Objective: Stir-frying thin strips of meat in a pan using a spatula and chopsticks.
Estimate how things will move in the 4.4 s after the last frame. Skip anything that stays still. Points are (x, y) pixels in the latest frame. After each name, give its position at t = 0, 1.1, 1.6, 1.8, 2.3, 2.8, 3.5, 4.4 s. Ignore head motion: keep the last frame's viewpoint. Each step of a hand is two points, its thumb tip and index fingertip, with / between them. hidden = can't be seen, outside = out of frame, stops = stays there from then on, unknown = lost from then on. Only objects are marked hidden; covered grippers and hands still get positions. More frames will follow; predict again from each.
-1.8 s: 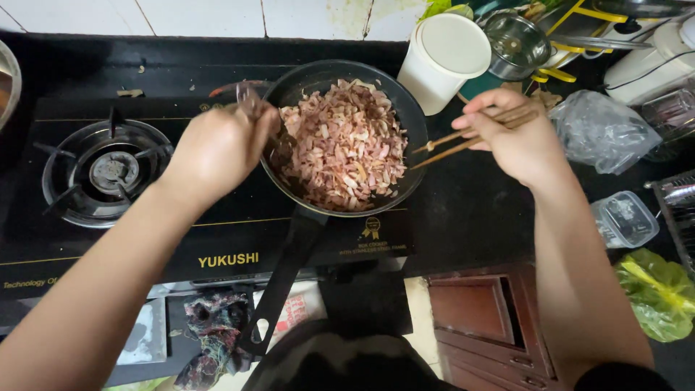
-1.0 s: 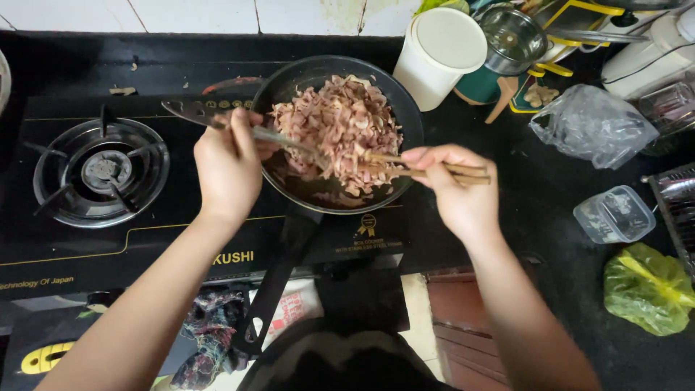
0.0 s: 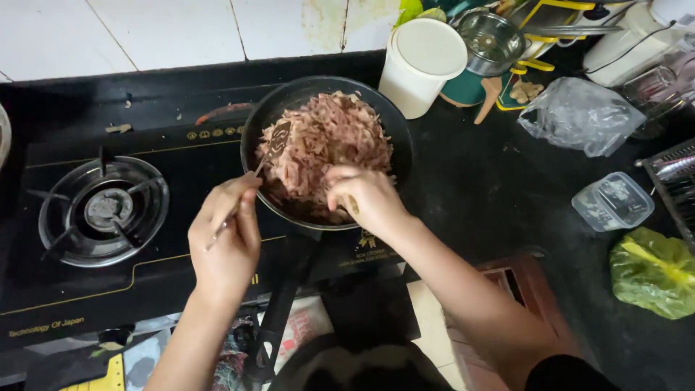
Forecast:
slotted metal spatula: (252, 179) (266, 169) (252, 181) (252, 174) (260, 172) (262, 178) (280, 198) (300, 201)
pair of wooden chopsticks: (343, 195) (322, 214) (330, 185) (354, 155) (363, 170) (376, 234) (390, 217) (398, 213)
left hand: (249, 188)/(257, 184) (266, 182)/(273, 177) (254, 185)/(259, 182) (253, 185)/(261, 181) (263, 184)/(272, 181) (266, 193)/(273, 188) (287, 204)/(289, 202) (312, 203)/(316, 201)
right hand: (334, 193)/(335, 208) (313, 227)/(317, 247) (331, 188)/(332, 205) (361, 168)/(358, 190) (360, 180)/(358, 199) (379, 259)/(390, 278) (388, 233)/(392, 256) (406, 236)/(408, 258)

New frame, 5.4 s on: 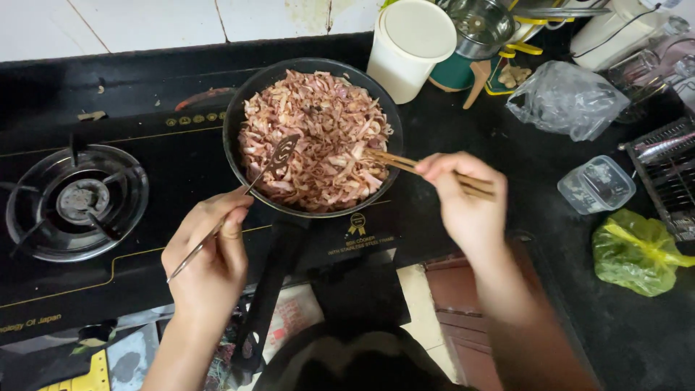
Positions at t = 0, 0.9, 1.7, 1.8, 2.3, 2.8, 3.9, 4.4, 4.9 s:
slotted metal spatula: (245, 193) (256, 200) (247, 197) (245, 197) (240, 198) (236, 196) (214, 204) (221, 203) (225, 179)
pair of wooden chopsticks: (428, 172) (403, 181) (394, 185) (390, 176) (400, 185) (404, 185) (358, 114) (363, 121) (375, 119)
left hand: (240, 205)/(250, 200) (254, 213)/(260, 204) (242, 205)/(253, 204) (241, 205)/(251, 203) (233, 206)/(246, 203) (231, 205)/(240, 203) (201, 220)/(210, 209) (212, 219)/(219, 211) (214, 190)/(222, 178)
right hand: (435, 171)/(426, 181) (409, 184)/(400, 191) (391, 181)/(380, 197) (387, 173)/(379, 188) (404, 181)/(393, 196) (410, 184)/(400, 199) (363, 112)/(355, 113) (374, 121)/(366, 120) (382, 115)/(375, 109)

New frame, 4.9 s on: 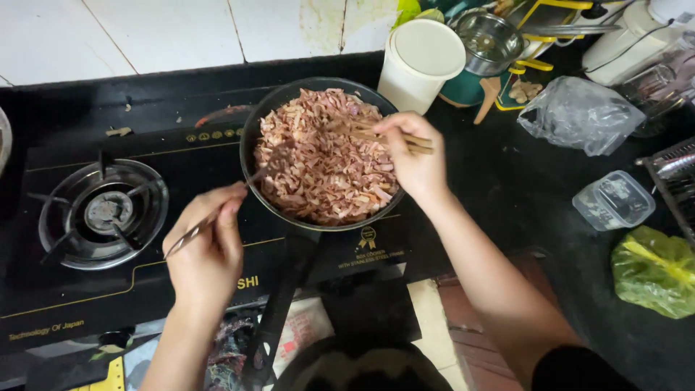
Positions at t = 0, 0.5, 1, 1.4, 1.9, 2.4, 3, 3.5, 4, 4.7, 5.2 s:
slotted metal spatula: (239, 192) (255, 127) (280, 168) (262, 212) (287, 182) (258, 237) (216, 245) (213, 247) (168, 275) (446, 325) (522, 249)
pair of wooden chopsticks: (382, 136) (423, 117) (384, 164) (351, 190) (338, 226) (410, 226) (368, 257) (351, 277) (380, 252) (403, 242) (403, 242)
left hand: (228, 203)/(237, 192) (265, 105)/(271, 109) (274, 182)/(280, 181) (265, 249)/(270, 227) (288, 208)/(296, 192) (262, 278)/(269, 262) (184, 282)/(193, 267) (177, 287)/(184, 267) (124, 332)/(120, 320) (413, 375)/(427, 364) (437, 355)/(440, 321)
right hand: (389, 132)/(382, 127) (426, 103)/(422, 105) (382, 170)/(373, 185) (351, 203)/(340, 204) (351, 246)/(331, 246) (411, 243)/(396, 232) (358, 307)/(345, 295) (340, 322)/(324, 317) (359, 282)/(362, 286) (441, 370)/(412, 341) (513, 289)/(498, 275)

